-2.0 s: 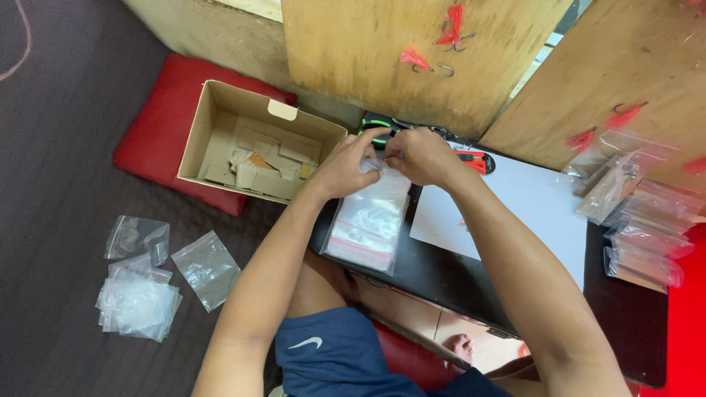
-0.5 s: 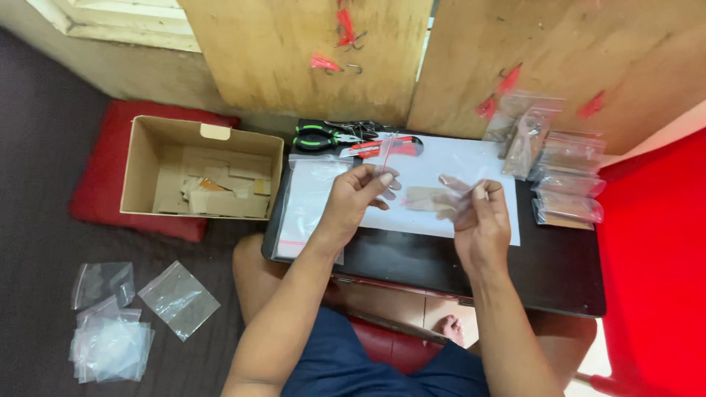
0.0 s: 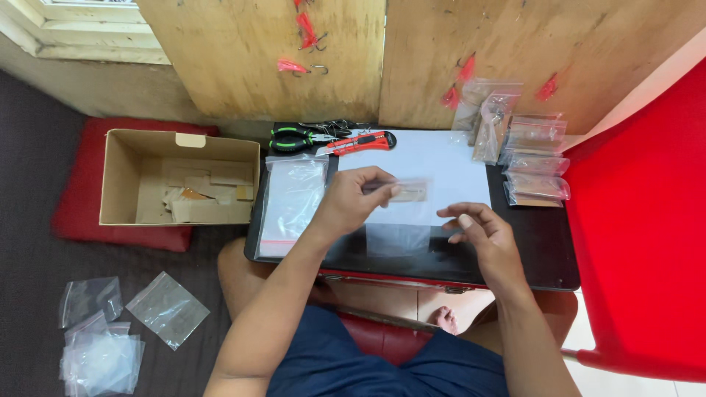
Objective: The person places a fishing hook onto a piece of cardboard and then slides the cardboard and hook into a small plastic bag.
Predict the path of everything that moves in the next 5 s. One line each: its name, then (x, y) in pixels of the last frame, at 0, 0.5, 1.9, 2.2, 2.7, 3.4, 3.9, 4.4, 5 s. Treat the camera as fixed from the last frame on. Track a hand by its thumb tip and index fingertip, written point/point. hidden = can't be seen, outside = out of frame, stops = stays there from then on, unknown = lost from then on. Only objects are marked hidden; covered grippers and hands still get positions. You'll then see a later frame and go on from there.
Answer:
small clear zip bag: (398, 216) (424, 198) (396, 196) (389, 193) (420, 187) (406, 200) (399, 201) (406, 216) (412, 212)
left hand: (396, 189)/(397, 184) (399, 213)/(400, 210) (355, 170)/(357, 150) (395, 205)/(380, 197) (403, 208)/(406, 208) (411, 202)/(402, 206) (405, 209)/(397, 216) (406, 211)/(400, 217) (412, 206)/(408, 218)
right hand: (462, 216)/(450, 206) (447, 172)/(446, 170) (433, 205)/(432, 205) (419, 206)/(425, 205) (404, 221)/(410, 222) (411, 203)/(408, 207) (412, 214)/(409, 216) (409, 216)/(407, 219) (404, 209)/(405, 215)

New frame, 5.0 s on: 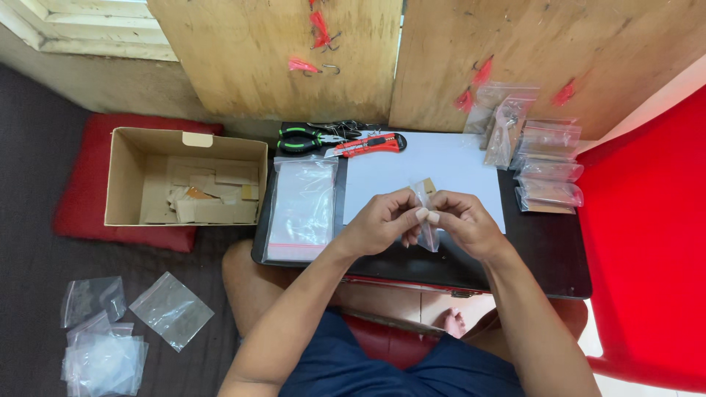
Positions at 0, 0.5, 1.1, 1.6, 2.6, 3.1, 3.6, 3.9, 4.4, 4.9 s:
small clear zip bag: (425, 218) (422, 208) (420, 189) (424, 167) (424, 192) (420, 197) (421, 199) (418, 204) (413, 222) (418, 215)
left hand: (424, 212)/(420, 224) (423, 209)/(411, 219) (394, 198)/(389, 202) (423, 199)/(416, 212) (393, 188)/(390, 175) (376, 170)/(382, 180) (380, 198)/(380, 208) (392, 194)/(392, 194) (414, 226)/(411, 225) (414, 214)/(404, 216)
right hand: (417, 216)/(418, 221) (427, 209)/(431, 210) (449, 189)/(455, 190) (427, 211)/(432, 193) (455, 207)/(426, 187) (453, 207)/(434, 181) (446, 215)/(437, 173) (436, 229)/(422, 202) (419, 232)/(416, 223) (429, 232)/(428, 227)

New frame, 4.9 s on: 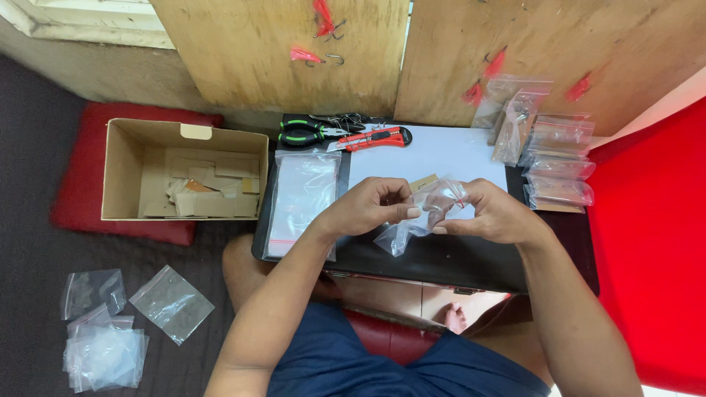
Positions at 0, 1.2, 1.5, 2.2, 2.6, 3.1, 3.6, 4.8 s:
small clear zip bag: (424, 215) (431, 201) (428, 185) (430, 190) (426, 191) (400, 185) (408, 200) (387, 190)
left hand: (419, 214)/(408, 215) (392, 176)/(396, 158) (399, 190)/(398, 183) (395, 188)/(395, 192) (388, 182)/(383, 199) (385, 193)/(362, 148) (382, 178)/(382, 170) (403, 203)/(372, 144)
right hand: (435, 232)/(433, 228) (445, 201)/(441, 177) (463, 199)/(445, 158) (444, 224)/(436, 168) (450, 220)/(434, 169) (436, 224)/(437, 169) (440, 234)/(435, 177) (462, 203)/(460, 176)

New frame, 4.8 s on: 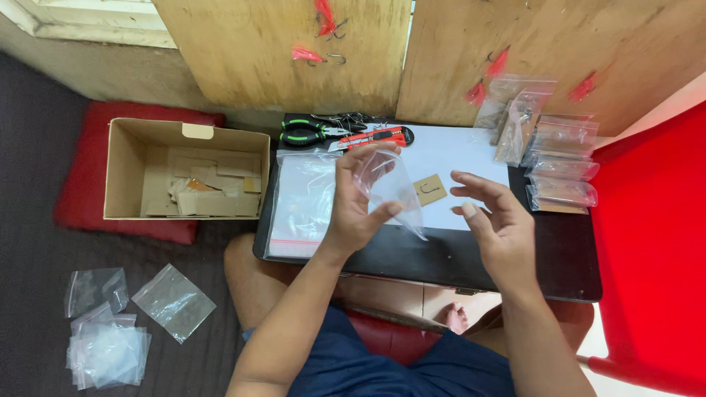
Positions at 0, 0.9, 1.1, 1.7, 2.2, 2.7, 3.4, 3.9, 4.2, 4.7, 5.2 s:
small clear zip bag: (389, 192) (418, 205) (422, 201) (420, 192) (411, 188) (421, 192) (411, 183) (409, 187) (423, 183) (423, 186) (430, 192)
left hand: (405, 206)/(374, 145) (382, 201)/(389, 192) (390, 206)/(408, 196) (388, 208)/(404, 170) (389, 218)/(397, 163) (402, 237)/(405, 173) (380, 222)/(390, 164) (367, 220)/(386, 163) (389, 240)/(402, 170) (381, 243)/(407, 172) (425, 265)/(439, 213)
right hand: (465, 205)/(463, 178) (455, 193)/(444, 189) (454, 188)/(438, 183) (465, 194)/(465, 179) (460, 196)/(456, 189) (461, 189)/(465, 169) (461, 179)/(456, 172) (461, 180)/(458, 183) (464, 177)/(471, 152) (471, 154)/(472, 154) (471, 170)/(469, 175)

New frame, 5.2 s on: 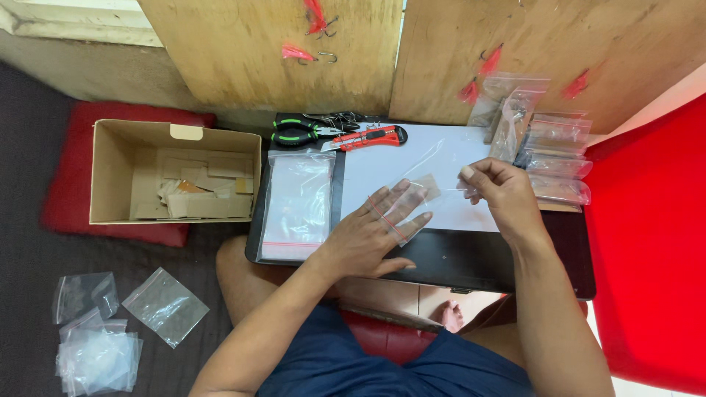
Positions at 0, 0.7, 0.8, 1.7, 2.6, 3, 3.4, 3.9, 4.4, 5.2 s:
small clear zip bag: (424, 192) (441, 175) (440, 176) (418, 192) (416, 215) (428, 228) (432, 195) (426, 206) (395, 240) (364, 200)
left hand: (419, 266)/(432, 214) (403, 250)/(420, 217) (399, 244)/(410, 214) (445, 248)/(387, 161) (435, 281)/(428, 147) (439, 282)/(464, 157) (376, 205)/(379, 179) (373, 205)/(372, 169) (406, 277)/(433, 195) (363, 204)/(382, 147)
right hand: (465, 169)/(463, 174) (491, 152)/(486, 160) (491, 154)/(487, 160) (463, 172)/(451, 179) (425, 244)/(411, 230) (431, 255)/(434, 248) (463, 217)/(437, 202) (453, 213)/(433, 206) (403, 265)/(401, 266) (415, 196)/(408, 183)

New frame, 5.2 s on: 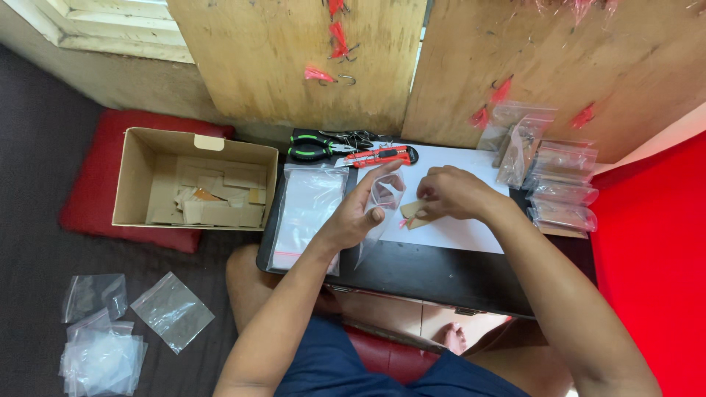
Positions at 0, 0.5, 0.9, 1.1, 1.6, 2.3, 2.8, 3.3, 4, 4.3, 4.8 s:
small clear zip bag: (379, 212) (393, 201) (399, 195) (401, 193) (405, 194) (405, 196) (410, 198) (415, 201) (419, 196) (423, 203) (426, 186)
cardboard piece with fishing hook: (419, 213) (426, 217) (440, 202) (467, 162) (439, 176) (432, 183) (430, 185) (426, 192) (423, 199) (428, 207) (427, 193)
left hand: (379, 215)/(398, 162) (416, 240)/(396, 153) (423, 215)/(399, 154) (430, 209)/(409, 153) (439, 205)/(415, 148) (435, 201)/(417, 151) (439, 201)/(423, 154) (445, 222)/(427, 155) (432, 177)/(438, 137) (423, 195)/(425, 187) (413, 172)/(412, 165)
right hand: (426, 210)/(419, 198) (429, 217)/(425, 207) (442, 200)/(443, 194) (469, 158)/(475, 159) (438, 176)/(445, 177) (421, 188)/(424, 185) (419, 191)/(426, 187) (424, 193)/(429, 193) (432, 198)/(432, 198) (440, 205)/(436, 201) (438, 184)/(432, 172)

